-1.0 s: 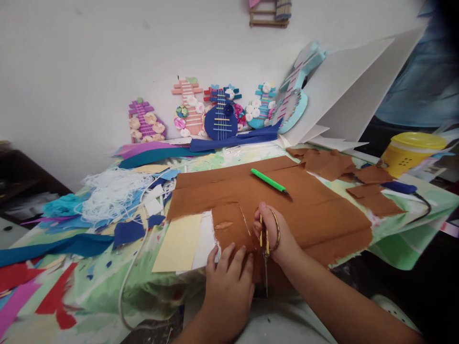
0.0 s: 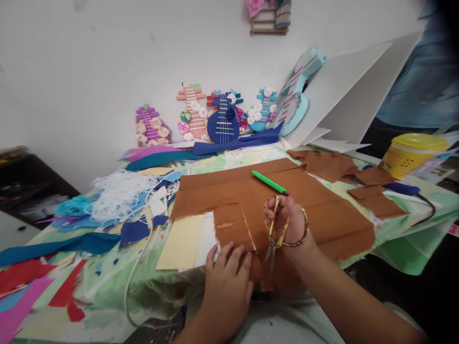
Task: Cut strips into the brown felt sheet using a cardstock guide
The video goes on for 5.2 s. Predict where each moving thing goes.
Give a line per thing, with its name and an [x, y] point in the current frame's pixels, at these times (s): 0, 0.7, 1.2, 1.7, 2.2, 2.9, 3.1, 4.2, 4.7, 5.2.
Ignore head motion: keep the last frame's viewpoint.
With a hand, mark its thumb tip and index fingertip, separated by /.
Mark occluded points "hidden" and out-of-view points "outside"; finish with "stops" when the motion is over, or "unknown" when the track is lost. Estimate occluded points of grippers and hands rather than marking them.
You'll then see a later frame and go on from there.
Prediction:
gold-handled scissors: [276, 238] [294, 252] [299, 242] [272, 219] [271, 217] [282, 206] [284, 216] hidden hidden hidden
left hand: [246, 272]/[253, 255] [249, 274]/[255, 256] [254, 260]/[261, 267] [245, 247]/[246, 265] [244, 241]/[242, 260] [248, 284]/[244, 269] [222, 285]/[218, 293] [248, 292]/[258, 285] outside [321, 341]/outside
right hand: [286, 195]/[274, 208] [314, 206]/[298, 225] [347, 215]/[317, 215] [298, 189]/[287, 204] [291, 185]/[284, 203] [277, 181]/[278, 188] [280, 205]/[280, 198] unknown

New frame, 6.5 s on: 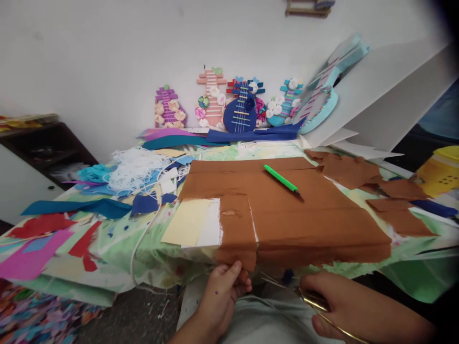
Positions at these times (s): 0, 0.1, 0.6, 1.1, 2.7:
gold-handled scissors: [310, 300] [305, 299] [289, 289] [283, 280] [268, 282]
left hand: [244, 262]/[241, 271] [246, 267]/[246, 274] [250, 277]/[250, 287] [245, 275]/[251, 289] [248, 279]/[255, 299]
right hand: [312, 324]/[310, 310] [306, 319]/[304, 308] [284, 313]/[289, 298] [281, 308]/[292, 297] [262, 304]/[256, 303]

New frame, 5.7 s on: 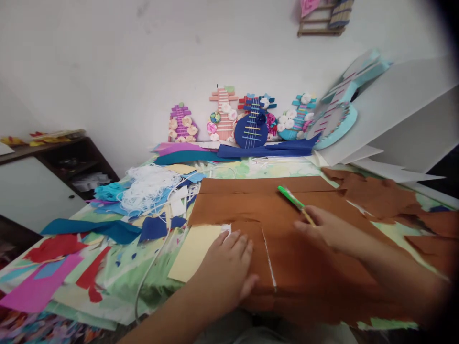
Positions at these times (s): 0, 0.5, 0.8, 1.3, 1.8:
gold-handled scissors: [306, 214] [240, 200] [240, 198] [253, 201] [257, 199]
left hand: [258, 277]/[253, 243] [280, 275]/[255, 233] [281, 279]/[255, 234] [281, 294]/[288, 279] [260, 290]/[269, 278]
right hand: [292, 221]/[301, 225] [236, 220]/[243, 201] [236, 218]/[243, 200] [253, 221]/[257, 203] [256, 214]/[262, 203]

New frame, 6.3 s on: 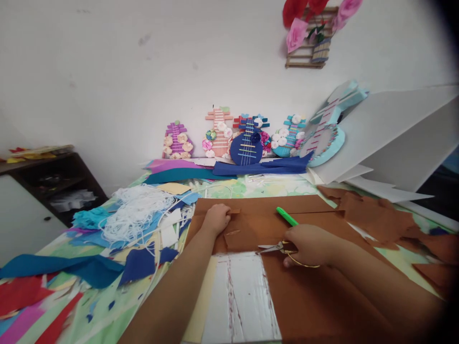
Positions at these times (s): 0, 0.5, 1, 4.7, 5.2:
gold-handled scissors: [283, 248] [270, 250] [277, 254] [265, 253] [254, 252]
right hand: [286, 264]/[293, 252] [272, 268]/[280, 252] [278, 268]/[288, 259] [263, 272]/[276, 257] [251, 275]/[264, 256]

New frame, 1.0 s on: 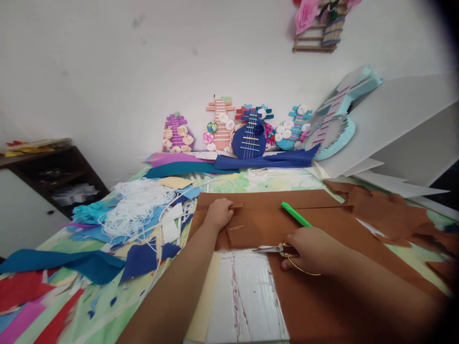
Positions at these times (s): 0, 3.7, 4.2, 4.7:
gold-handled scissors: [283, 250] [269, 250] [256, 249] [296, 278]
right hand: [284, 265]/[293, 255] [268, 269]/[281, 253] [255, 272]/[268, 252] [298, 296]/[310, 287]

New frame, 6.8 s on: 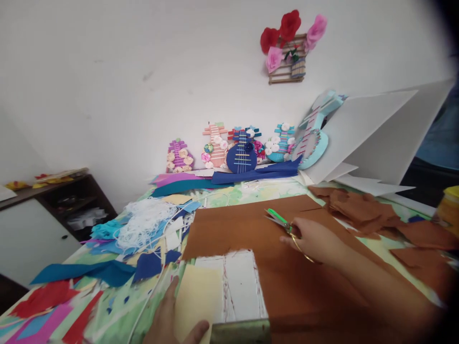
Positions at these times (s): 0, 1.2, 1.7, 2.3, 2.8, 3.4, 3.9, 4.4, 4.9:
gold-handled scissors: [290, 230] [330, 225] [329, 235] stops
pale yellow cardstock: [196, 304] [282, 283] [291, 283] [284, 273] [275, 276] stops
green craft knife: [280, 220] [326, 215] [334, 223] stops
left hand: [195, 309]/[178, 275] [276, 285]/[273, 273] [284, 284]/[281, 269] [272, 328]/[271, 331] [276, 339]/[272, 327] [268, 338]/[271, 327] [267, 341]/[273, 328] outside/[274, 328] outside/[274, 327]
right hand: [284, 235]/[295, 234] [333, 227]/[336, 230] [307, 251]/[300, 246] [286, 275]/[277, 255] [272, 290]/[267, 263] [269, 295]/[267, 267] stops

